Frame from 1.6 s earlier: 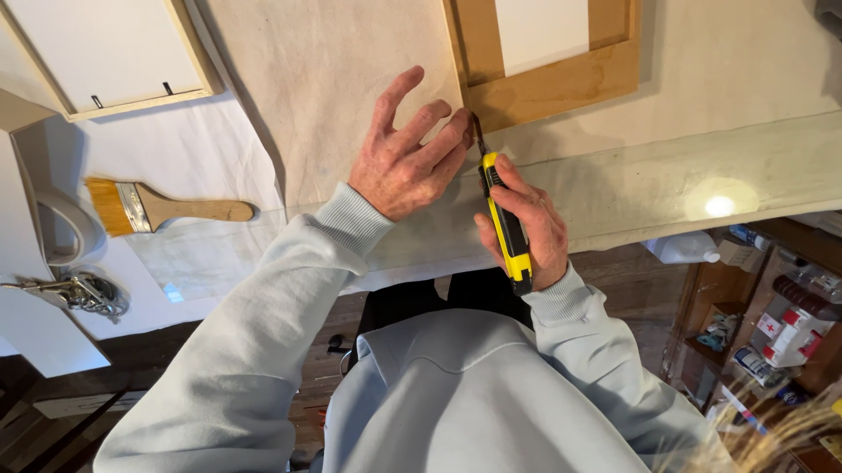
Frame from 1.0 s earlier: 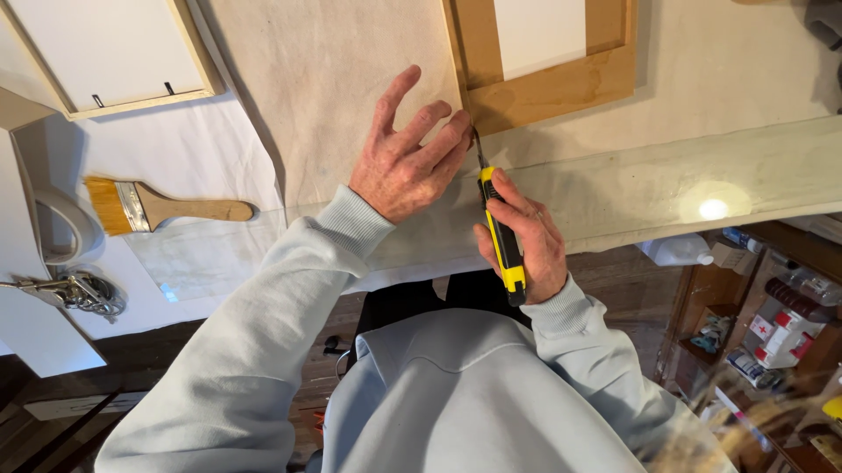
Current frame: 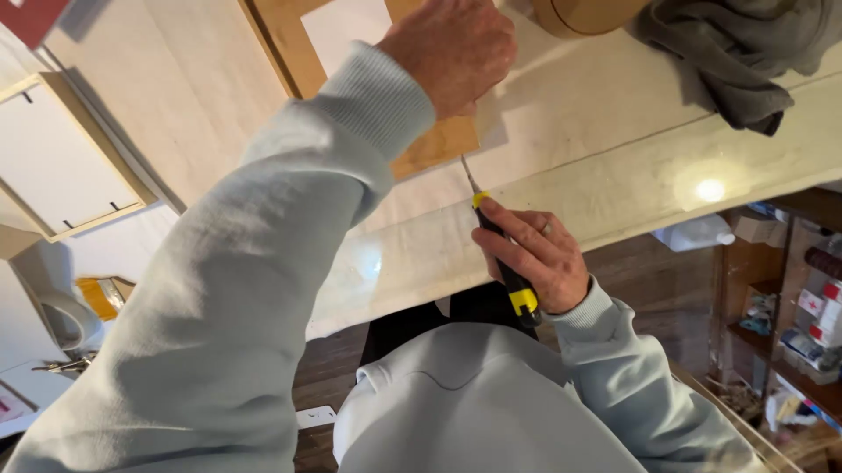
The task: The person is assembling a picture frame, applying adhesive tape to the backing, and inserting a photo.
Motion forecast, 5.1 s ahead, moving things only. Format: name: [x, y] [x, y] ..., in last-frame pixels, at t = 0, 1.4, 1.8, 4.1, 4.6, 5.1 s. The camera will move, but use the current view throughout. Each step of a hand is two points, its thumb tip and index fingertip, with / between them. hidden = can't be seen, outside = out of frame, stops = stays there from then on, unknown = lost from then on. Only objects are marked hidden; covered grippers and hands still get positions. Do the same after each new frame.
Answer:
yellow and black utility knife: [505, 256] [508, 215] [508, 226] [506, 234] [513, 243] [653, 272]
left hand: [492, 84]/[485, 73] [473, 53]/[486, 40] [476, 71]/[489, 60] unknown
right hand: [486, 238]/[474, 232] [486, 208]/[472, 190] [485, 206]/[478, 188] [495, 220]/[497, 204] [502, 229]/[502, 213] [611, 264]/[637, 241]

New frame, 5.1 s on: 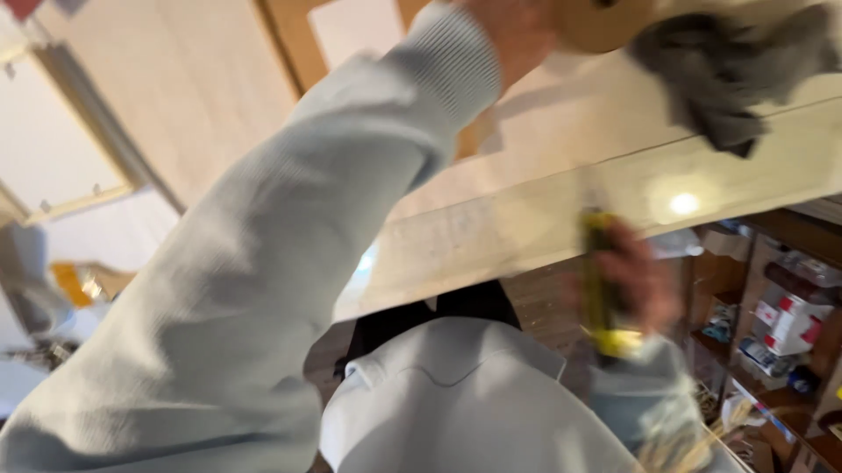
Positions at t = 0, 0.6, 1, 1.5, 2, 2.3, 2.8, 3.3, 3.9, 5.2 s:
yellow and black utility knife: [604, 279] [799, 14] hidden hidden hidden hidden hidden [791, 14] stops
right hand: [570, 273]/[592, 251] [800, 64]/[837, 3] [407, 194]/[405, 189] [388, 186]/[390, 188] [353, 203]/[352, 204] [368, 200]/[364, 200] [366, 199]/[363, 198] [378, 195]/[374, 194] [395, 191]/[385, 190] [407, 191]/[396, 186]

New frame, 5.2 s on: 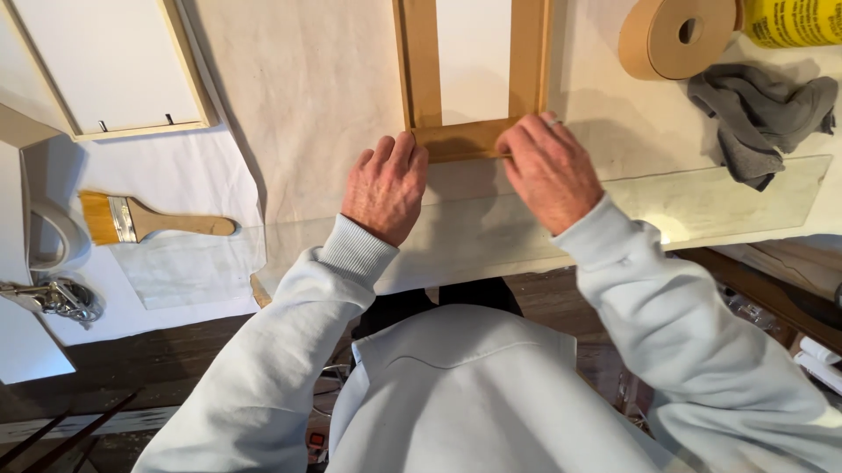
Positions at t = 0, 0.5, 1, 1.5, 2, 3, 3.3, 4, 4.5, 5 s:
dark grey cloth: [759, 116] [759, 116] [778, 92] [573, 128] [589, 104] [580, 106] [573, 125] [494, 129] [460, 122] [455, 94]
left hand: [416, 156]/[417, 155] [431, 150]/[427, 155] [471, 227]/[468, 195] [484, 217]/[450, 173] [477, 216]/[450, 171] [462, 203]/[448, 171] [460, 205]/[451, 175] [454, 211]/[449, 177] [448, 216]/[445, 180] [449, 218]/[446, 182]
right hand: [509, 153]/[506, 144] [510, 140]/[507, 143] [746, 121]/[744, 88] [541, 146]/[509, 151] [577, 103]/[545, 105] [533, 145]/[520, 140] [521, 151]/[507, 149] [456, 151]/[442, 153] [410, 144]/[401, 152] [432, 117]/[406, 118]

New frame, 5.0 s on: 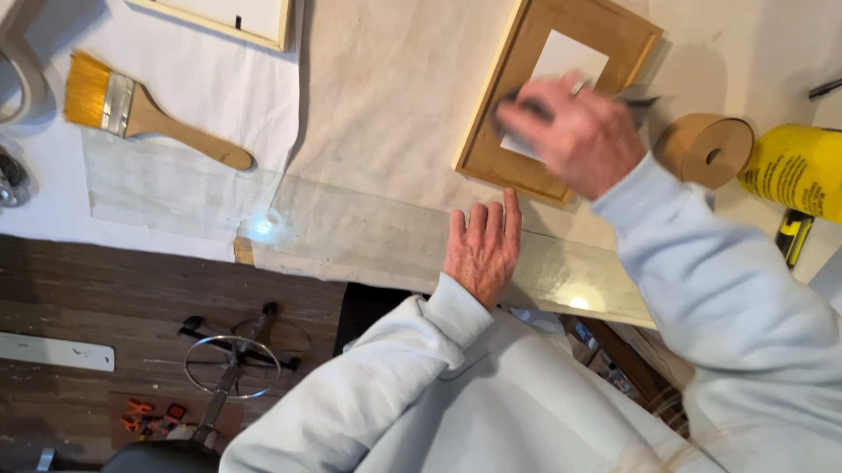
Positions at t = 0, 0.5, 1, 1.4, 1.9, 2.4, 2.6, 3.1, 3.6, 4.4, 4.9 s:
dark grey cloth: [553, 116] [530, 135] [523, 126] [536, 132] [550, 123] [616, 165] [628, 173] [601, 184] [598, 187] [607, 201] [557, 210]
left hand: [498, 220]/[511, 187] [501, 219]/[511, 191] [498, 217]/[508, 185] [498, 216]/[506, 182] [499, 218]/[506, 183] [492, 216]/[505, 179] [493, 216]/[507, 179] [502, 223]/[507, 178] [504, 230]/[508, 178] [511, 223]/[507, 176] [460, 192]/[471, 158]
right hand: [525, 126]/[505, 116] [477, 151]/[470, 156] [466, 147]/[470, 154] [482, 140]/[478, 146] [487, 146]/[481, 155] [554, 175]/[551, 179] [572, 183]/[562, 183] [553, 193]/[546, 179] [571, 198]/[560, 183] [583, 203]/[574, 178] [529, 203]/[529, 186]

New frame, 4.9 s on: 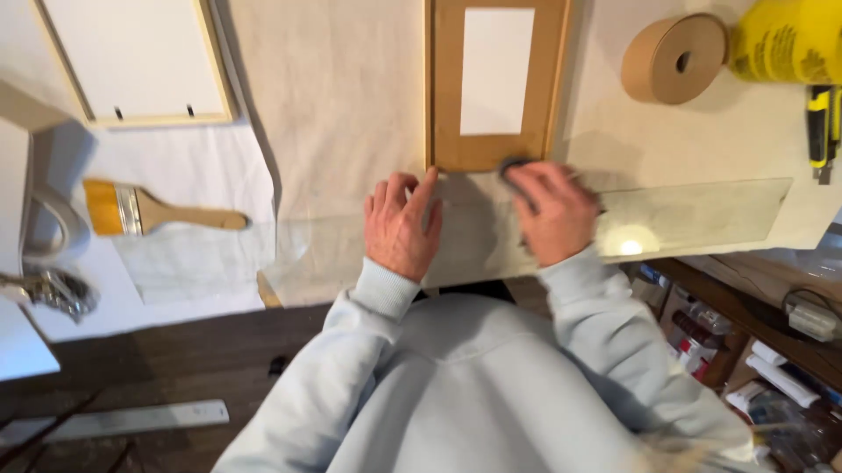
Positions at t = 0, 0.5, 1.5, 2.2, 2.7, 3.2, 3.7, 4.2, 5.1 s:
wooden photo frame with brown taped backing: [496, 71] [496, 71] [496, 71] [426, 61] [386, 98] [543, 179] [632, 122] [676, 130] outside
dark grey cloth: [539, 187] [493, 188] [747, 160] [675, 224] stops
left hand: [440, 201]/[437, 167] [436, 201]/[437, 167] [487, 156]/[453, 105] [405, 102]/[415, 87] [300, 113]/[330, 103] [439, 100]/[484, 125] [464, 167]/[545, 152] [489, 166]/[567, 143] outside
right hand: [512, 187]/[505, 172] [473, 192]/[464, 172] [663, 169]/[699, 118] [504, 262]/[546, 155] [614, 163]/[590, 132] [759, 172]/[749, 156] outside/[799, 123] outside outside

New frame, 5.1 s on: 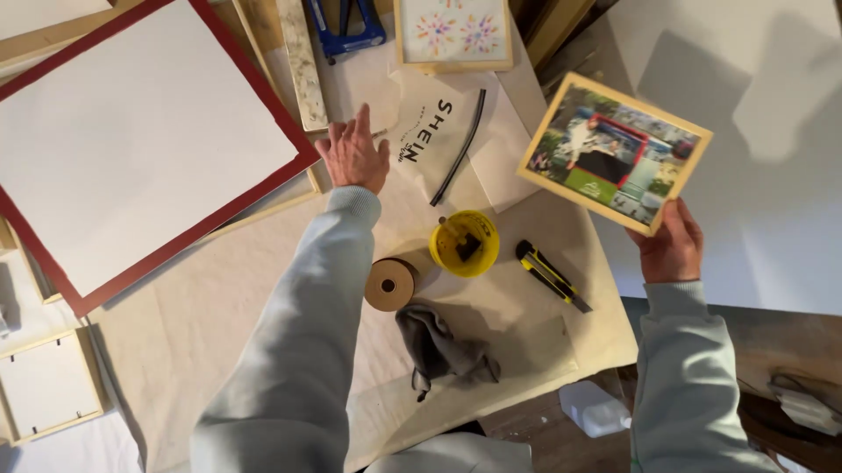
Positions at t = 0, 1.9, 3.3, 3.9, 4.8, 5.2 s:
wooden photo frame with brown taped backing: [614, 152] [482, 157] [482, 157] [482, 157] hidden hidden
roll of brown paper tape: [389, 284] [389, 284] [393, 286] [381, 283] [331, 360] [337, 361]
small wooden frame with white backing: [47, 385] [69, 401] [266, 344] stops
left hand: [384, 146]/[367, 112] [137, 388]/[13, 397] [423, 330]/[386, 284] [392, 288]/[357, 272] [285, 376]/[307, 366] [285, 385]/[299, 394]
right hand: [672, 206]/[660, 192] [553, 319]/[540, 302] [445, 346]/[435, 329] [391, 308]/[406, 279] [315, 390]/[314, 344] [319, 392]/[320, 345]

